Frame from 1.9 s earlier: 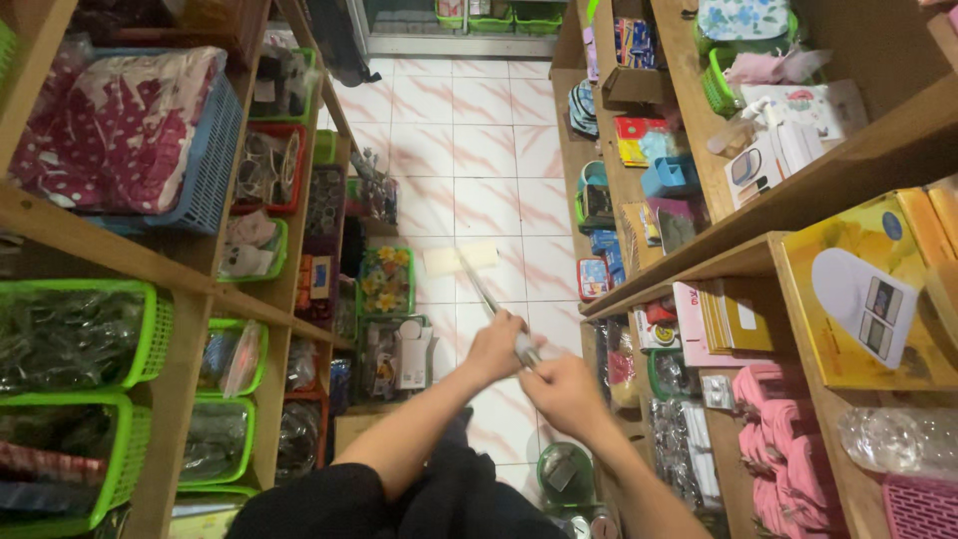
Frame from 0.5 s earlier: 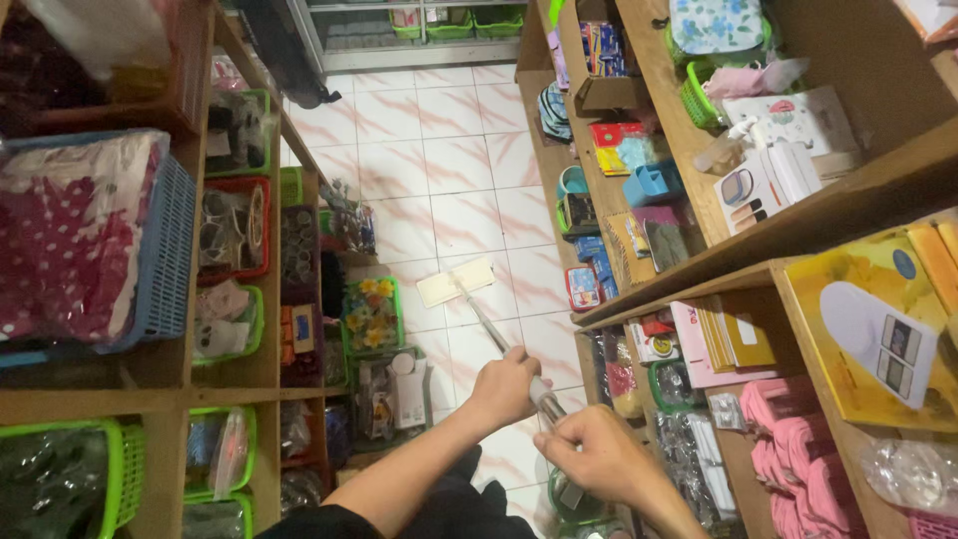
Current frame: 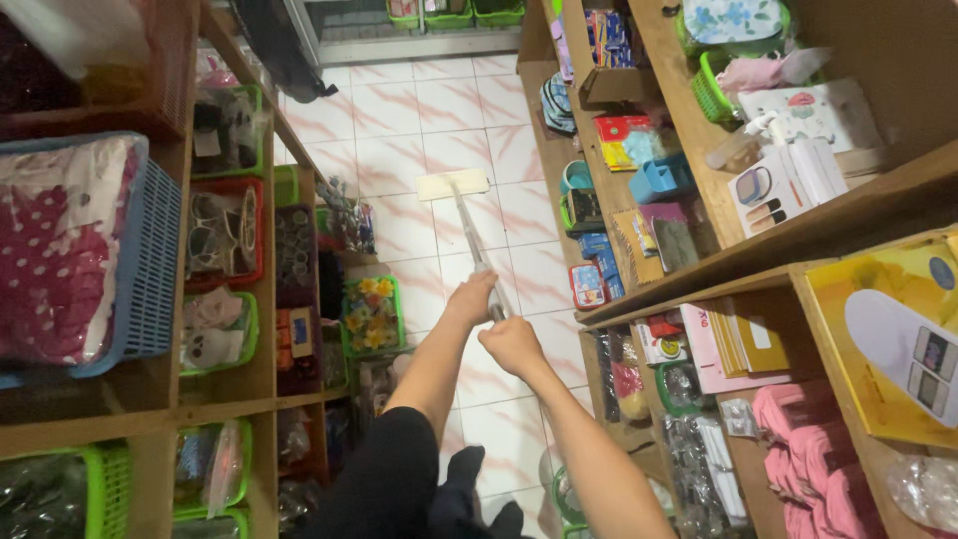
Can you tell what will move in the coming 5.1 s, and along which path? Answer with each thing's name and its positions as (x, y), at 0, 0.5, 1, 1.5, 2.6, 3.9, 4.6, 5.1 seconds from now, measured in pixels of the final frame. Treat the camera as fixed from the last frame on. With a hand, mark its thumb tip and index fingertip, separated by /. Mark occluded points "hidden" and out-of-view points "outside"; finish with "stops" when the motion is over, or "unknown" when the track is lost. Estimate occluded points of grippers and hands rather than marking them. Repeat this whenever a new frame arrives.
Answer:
flat mop with metal handle and cream head: (474, 247) (518, 319) (591, 435) (547, 277) (519, 206) (609, 318) (597, 233) (548, 112)
left hand: (494, 313)/(494, 275) (547, 390)/(552, 359) (633, 484)/(631, 464) (586, 328)/(581, 314) (536, 270)/(545, 245) (637, 380)/(635, 358) (628, 286)/(619, 275) (575, 173)/(571, 155)
right hand: (484, 333)/(494, 347) (561, 432)/(576, 452) outside (611, 346)/(629, 379) (557, 299)/(570, 314) (695, 418)/(706, 448) (653, 304)/(677, 327) (565, 173)/(581, 186)

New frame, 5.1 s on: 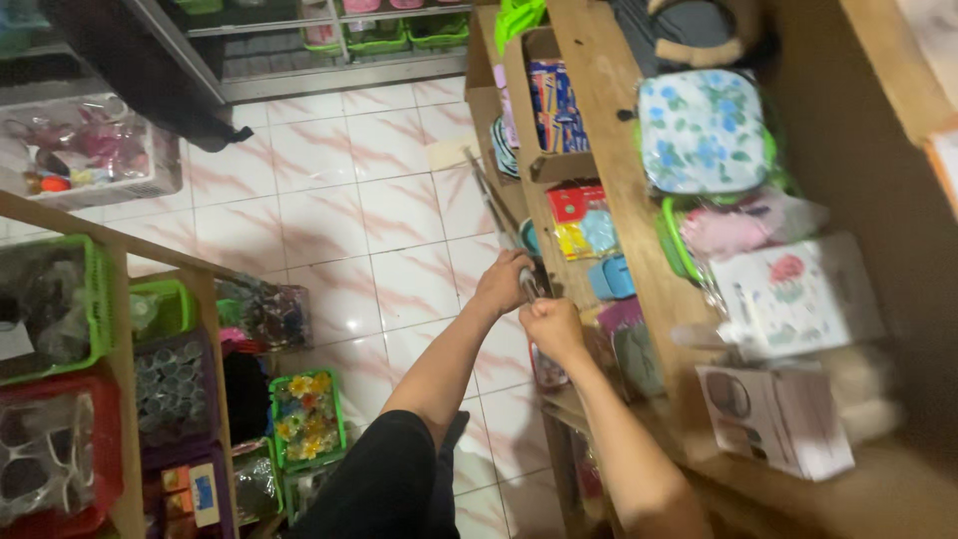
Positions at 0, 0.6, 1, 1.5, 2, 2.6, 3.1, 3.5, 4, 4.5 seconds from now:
flat mop with metal handle and cream head: (501, 222) (485, 206) (497, 326) outside (458, 375) (375, 192) (393, 264) (418, 453) (399, 534) (320, 272)
left hand: (536, 291)/(531, 267) (514, 291)/(515, 264) (513, 384)/(530, 366) outside (505, 407)/(509, 396) (409, 278)/(410, 236) (408, 348)/(431, 317) (453, 485)/(466, 470) outside/(458, 538) (364, 348)/(365, 307)
right hand: (522, 311)/(540, 330) (502, 296)/(516, 312) (546, 458)/(567, 483) outside (560, 498)/(584, 533) (398, 261)/(405, 282) (424, 364)/(433, 383) outside outside (349, 364)/(363, 387)

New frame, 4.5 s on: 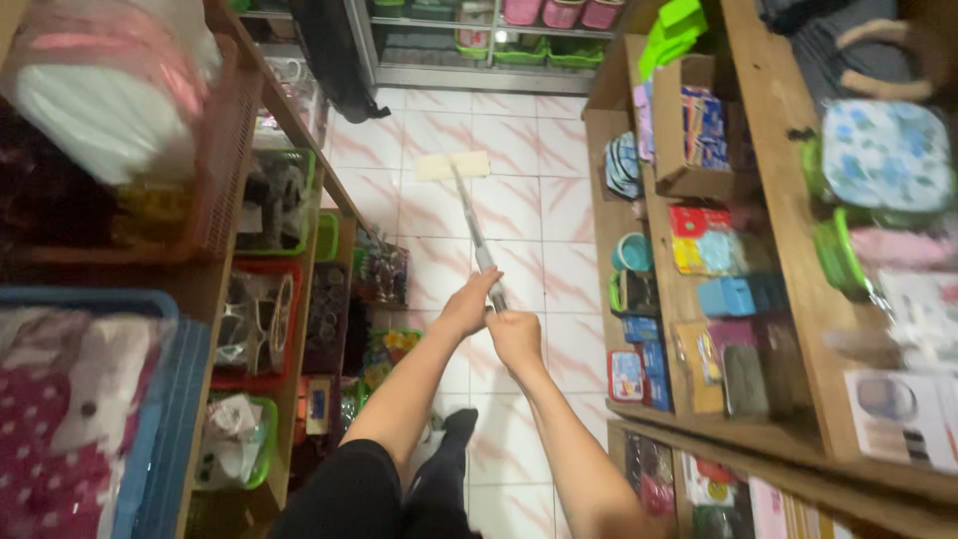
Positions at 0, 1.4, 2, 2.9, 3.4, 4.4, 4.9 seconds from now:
flat mop with metal handle and cream head: (474, 232) (516, 533) (488, 383) outside outside outside (557, 309)
left hand: (490, 312)/(499, 275) outside (499, 433)/(514, 401) outside outside outside (575, 372)/(587, 344)
right hand: (491, 316)/(500, 339) outside (516, 523)/outside outside outside outside (600, 428)/(617, 458)

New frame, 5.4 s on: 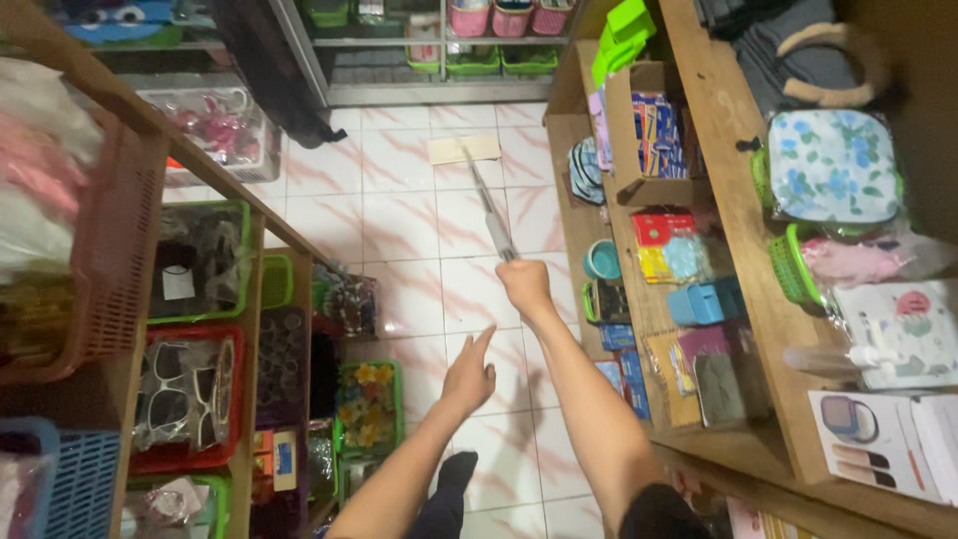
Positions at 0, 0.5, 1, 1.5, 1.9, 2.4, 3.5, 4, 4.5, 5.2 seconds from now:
flat mop with metal handle and cream head: (489, 207) (497, 247) (561, 430) (613, 530) (578, 300) (559, 203) outside (620, 450) outside outside
left hand: (490, 368)/(492, 321) (491, 383)/(493, 342) (582, 515)/(593, 464) outside (590, 356)/(602, 335) (568, 262)/(574, 241) outside (610, 493)/(634, 482) outside outside
right hand: (499, 268)/(507, 286) (510, 308)/(516, 324) outside outside (609, 391)/(622, 417) (564, 264)/(569, 282) outside outside outside outside

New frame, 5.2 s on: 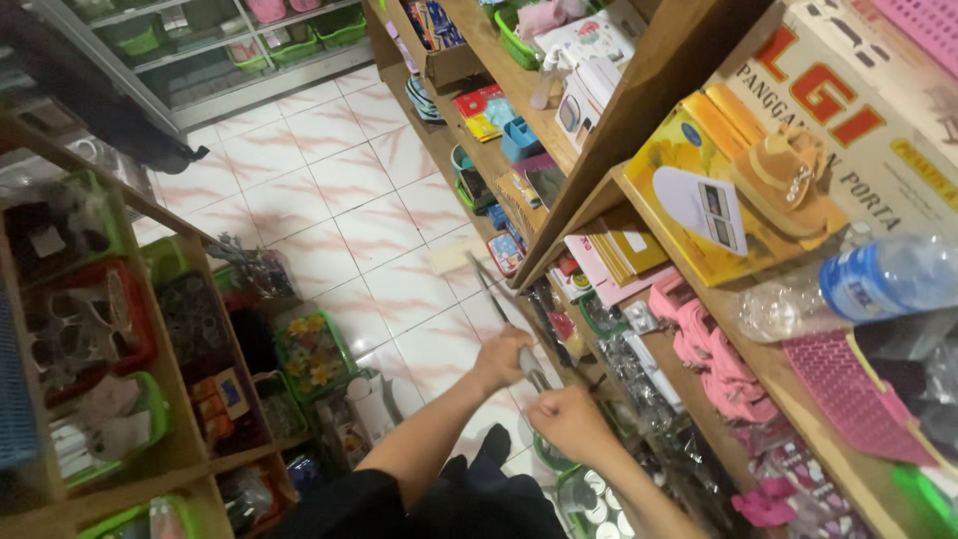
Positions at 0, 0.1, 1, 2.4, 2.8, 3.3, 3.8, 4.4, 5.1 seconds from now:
flat mop with metal handle and cream head: (498, 310) (490, 299) (498, 347) (572, 475) (556, 430) (607, 488) outside (588, 427) (583, 444)
left hand: (532, 365)/(530, 348) (522, 361)/(518, 347) (525, 407)/(527, 391) (595, 504)/(597, 486) (580, 442)/(571, 429) (633, 499)/(617, 487) outside (609, 445)/(606, 436) (605, 475)/(605, 460)
right hand: (530, 410)/(556, 424) (515, 410)/(537, 425) (518, 466)/(539, 486) outside outside outside outside outside outside

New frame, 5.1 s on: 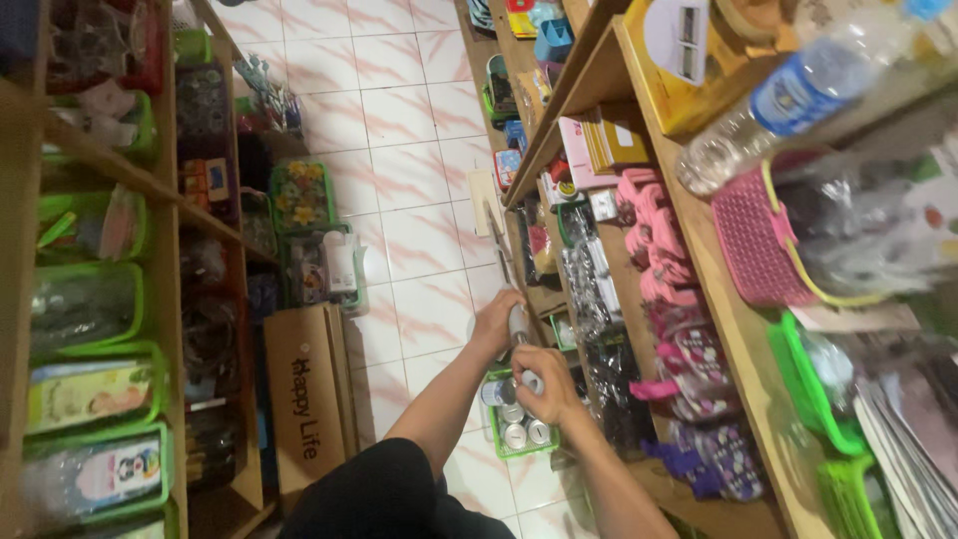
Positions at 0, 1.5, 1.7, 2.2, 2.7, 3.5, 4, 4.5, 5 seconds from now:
flat mop with metal handle and cream head: (504, 266) (475, 234) (463, 201) (465, 262) (479, 422) (411, 243) (385, 180) (396, 289) (420, 426)
left hand: (518, 322)/(522, 302) (495, 275)/(496, 270) (491, 252)/(488, 240) (504, 323)/(493, 305) (528, 479)/(524, 453) (451, 302)/(443, 292) (417, 248)/(413, 239) (440, 352)/(434, 342) (485, 479)/(474, 459)
right hand: (519, 390)/(529, 376) (505, 311)/(498, 317) (487, 272)/(487, 271) (507, 361)/(507, 359) outside (439, 336)/(450, 350) (398, 275)/(410, 288) (424, 408)/(440, 421) outside

